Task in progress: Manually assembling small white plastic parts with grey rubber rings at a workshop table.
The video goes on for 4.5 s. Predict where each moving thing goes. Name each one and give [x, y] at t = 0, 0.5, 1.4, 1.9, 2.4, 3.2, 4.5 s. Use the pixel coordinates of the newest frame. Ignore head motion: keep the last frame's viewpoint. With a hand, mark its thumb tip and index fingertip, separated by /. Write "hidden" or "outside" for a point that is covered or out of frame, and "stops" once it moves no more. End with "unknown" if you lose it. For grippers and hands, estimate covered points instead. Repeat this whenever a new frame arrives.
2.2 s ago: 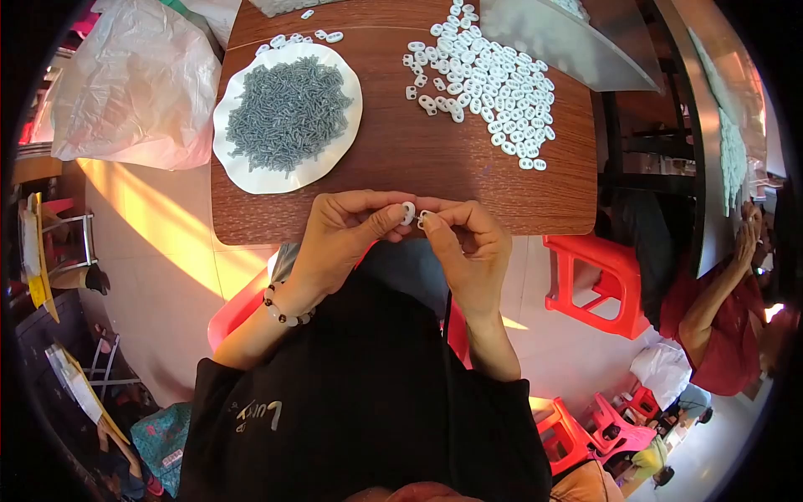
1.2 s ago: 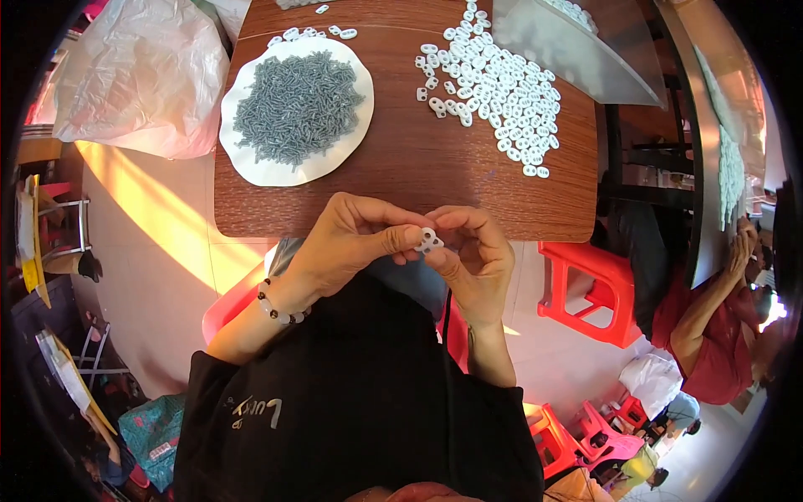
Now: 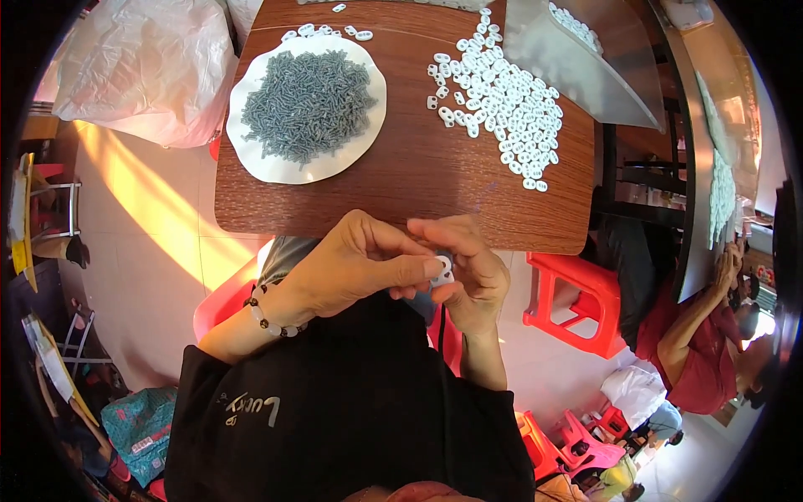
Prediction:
white oval plastic shell: [443, 267] [446, 282] [448, 274] [475, 236] [487, 234] [486, 230] [525, 141]
small white plastic insert: [444, 277] [451, 283] [454, 274] [482, 237] [492, 233] [489, 231] [528, 142]
left hand: [435, 264]/[439, 274] [435, 282]/[436, 295] [435, 274]/[442, 282] [465, 241]/[472, 253] [473, 237]/[479, 249] [469, 236]/[477, 244] [415, 199]/[431, 203]
right hand: [436, 296]/[427, 242] [432, 312]/[422, 257] [437, 296]/[428, 250] [485, 260]/[453, 208] [493, 256]/[465, 210] [491, 251]/[463, 220] [532, 145]/[522, 128]

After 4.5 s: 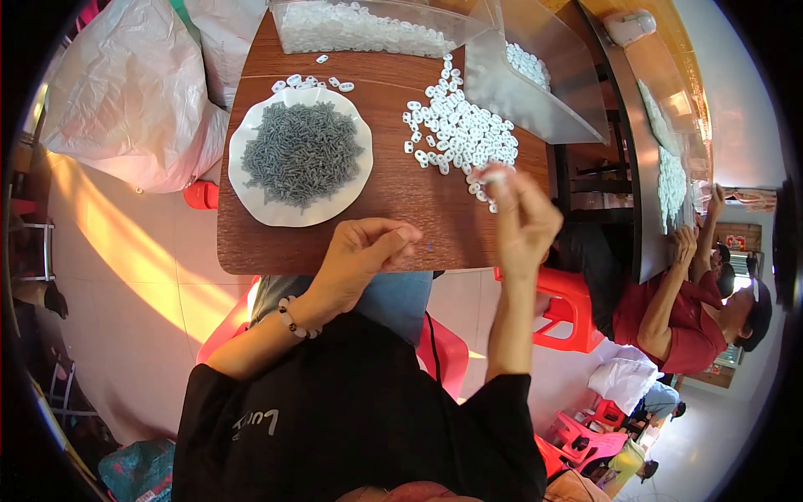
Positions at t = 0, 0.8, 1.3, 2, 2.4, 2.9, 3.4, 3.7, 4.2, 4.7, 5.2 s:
small white plastic insert: [417, 137] [417, 137] [417, 136] [426, 175] [423, 234] [433, 241] [445, 237] [439, 234] [382, 193] [326, 157] [324, 155]
left hand: [407, 233]/[419, 235] [392, 242]/[398, 258] [396, 240]/[400, 255] [398, 240]/[402, 251] [415, 245]/[412, 244] [407, 243]/[408, 241] [308, 169]/[303, 159] [301, 159]/[297, 159] [291, 142]/[302, 147] [294, 145]/[301, 140] [311, 155]/[316, 146]
right hand: [499, 179]/[490, 166] [438, 159]/[439, 144] [421, 140]/[424, 132] [434, 178]/[433, 169] [427, 237]/[427, 232] [431, 247]/[435, 247] [445, 242]/[445, 244] [440, 240]/[441, 240] [383, 199]/[387, 202] [330, 162]/[332, 158] [331, 158]/[320, 166]

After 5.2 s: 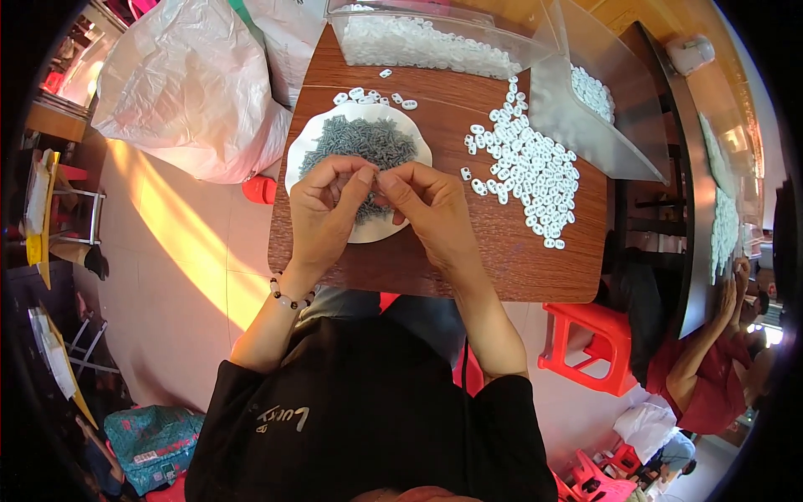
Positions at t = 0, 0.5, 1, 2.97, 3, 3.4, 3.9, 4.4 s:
small white plastic insert: [380, 176] hidden hidden [459, 275] [459, 276] [471, 279] [467, 283] [462, 281]
small grey spring: [375, 173] hidden hidden [455, 274] [455, 276] stops
left hand: [367, 175]/[372, 166] [360, 183]/[358, 187] [355, 168]/[350, 197] [452, 269]/[453, 272] [451, 268]/[453, 272] [454, 272]/[455, 277] stops
right hand: [387, 180]/[376, 186] [376, 188]/[382, 189] [378, 180]/[379, 174] [464, 279]/[463, 276] [464, 279]/[463, 277] [472, 283]/[470, 282] stops

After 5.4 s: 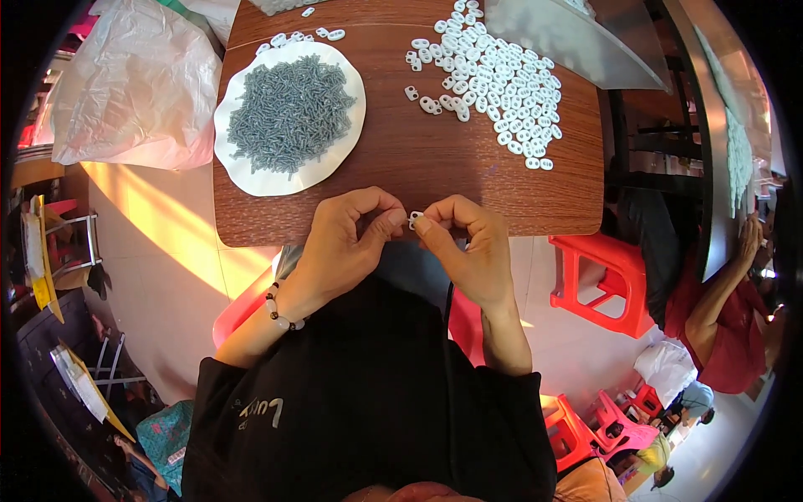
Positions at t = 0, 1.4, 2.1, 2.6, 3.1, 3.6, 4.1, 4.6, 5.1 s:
small white plastic insert: [415, 220] [410, 221] [443, 196] [475, 189] [478, 197] [483, 193] [473, 192] [451, 205] [448, 207]
white oval plastic shell: [430, 105] [430, 105] [430, 105] [430, 105] [431, 105] [435, 126] [439, 181] [435, 195] [428, 194]
small grey spring: [408, 220] [403, 222] [433, 193] [464, 183] [467, 191] [473, 186] [461, 186] [443, 201] [438, 201]
left hand: [403, 213]/[399, 220] [401, 217]/[400, 223] [399, 179]/[422, 193] [413, 143]/[416, 133] [422, 115]/[423, 91] [431, 123]/[430, 124] [430, 172]/[439, 179] [429, 186]/[443, 192] [416, 188]/[430, 192]
right hand: [422, 222]/[425, 226] [417, 222]/[418, 228] [449, 199]/[447, 203] [478, 193]/[475, 199] [483, 202]/[479, 208] [488, 197]/[483, 200] [480, 193]/[474, 197] [458, 208]/[449, 208] [453, 210]/[453, 213]

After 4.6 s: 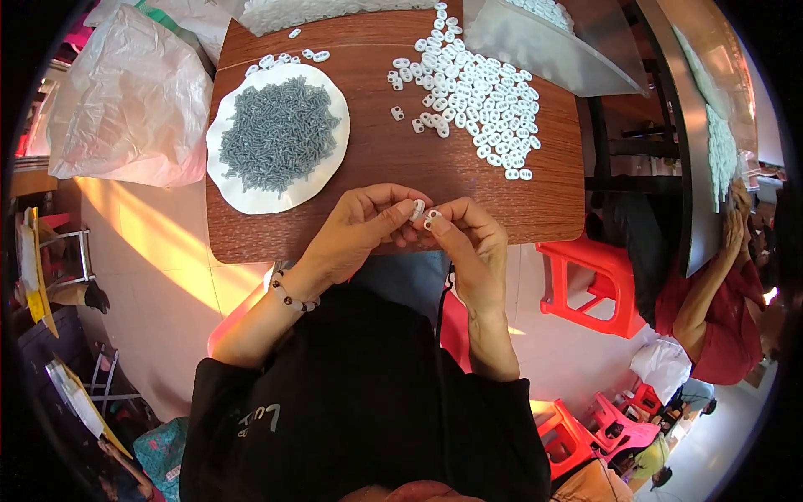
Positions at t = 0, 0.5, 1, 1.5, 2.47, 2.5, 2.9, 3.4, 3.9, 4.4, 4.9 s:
small white plastic insert: [432, 218] [430, 220] [429, 219] [419, 224] [413, 252] [413, 252] [411, 262] [412, 275] [413, 277] [411, 282] [408, 269]
white oval plastic shell: [417, 210] [410, 208] [411, 210] [413, 216] [412, 243] [412, 243] [410, 256] [410, 269] [411, 270] [410, 276] [406, 267]
left hand: [410, 201]/[425, 206] [398, 203]/[413, 206] [399, 206]/[414, 207] [405, 215]/[416, 213] [402, 237]/[407, 257] [404, 238]/[407, 258] [402, 251]/[411, 260] [405, 266]/[413, 278] [405, 273]/[405, 286] [403, 278]/[405, 289] [403, 267]/[405, 281]
right hand: [438, 221]/[430, 221] [434, 223]/[435, 226] [431, 221]/[434, 225] [423, 228]/[427, 228] [409, 261]/[395, 220] [408, 262]/[395, 221] [401, 278]/[395, 234] [400, 293]/[398, 250] [402, 292]/[389, 245] [402, 291]/[393, 260] [398, 273]/[390, 252]

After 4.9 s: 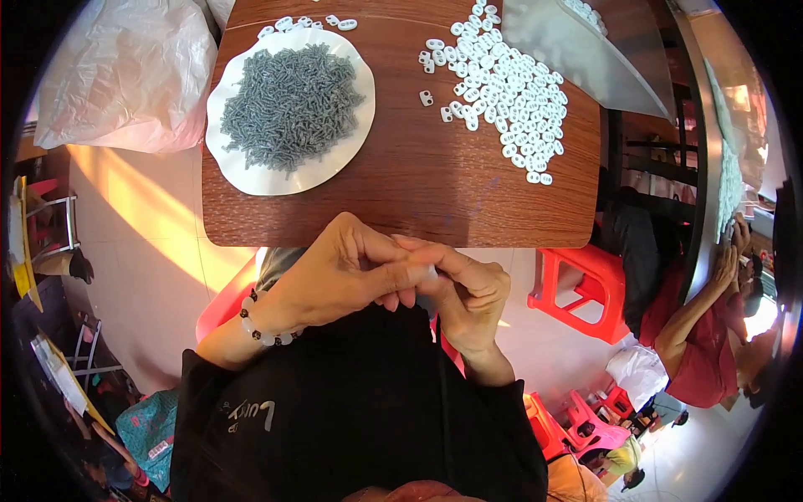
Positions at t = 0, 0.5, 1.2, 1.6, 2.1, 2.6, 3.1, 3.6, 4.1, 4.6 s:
small white plastic insert: [430, 274] [455, 218] [476, 219] [466, 225] [457, 225] [451, 219] [445, 211] [446, 212] [646, 46] hidden
white oval plastic shell: [428, 271] [451, 216] [472, 216] [462, 223] [452, 223] [447, 219] [441, 209] [443, 210] [646, 46] hidden
left hand: [428, 273]/[425, 286] [445, 207]/[447, 236] [458, 208]/[468, 231] [449, 218]/[465, 239] [438, 216]/[452, 240] [435, 210]/[448, 237] [427, 201]/[444, 221] [429, 205]/[443, 226] [381, 185]/[388, 212] [383, 191]/[391, 215]
right hand: [418, 276]/[411, 254] [471, 219]/[444, 187] [506, 229]/[486, 193] [493, 235]/[475, 207] [480, 235]/[466, 208] [472, 232]/[457, 204] [464, 223]/[450, 197] [447, 215]/[447, 201] [653, 53]/[654, 49] [492, 118]/[496, 109]

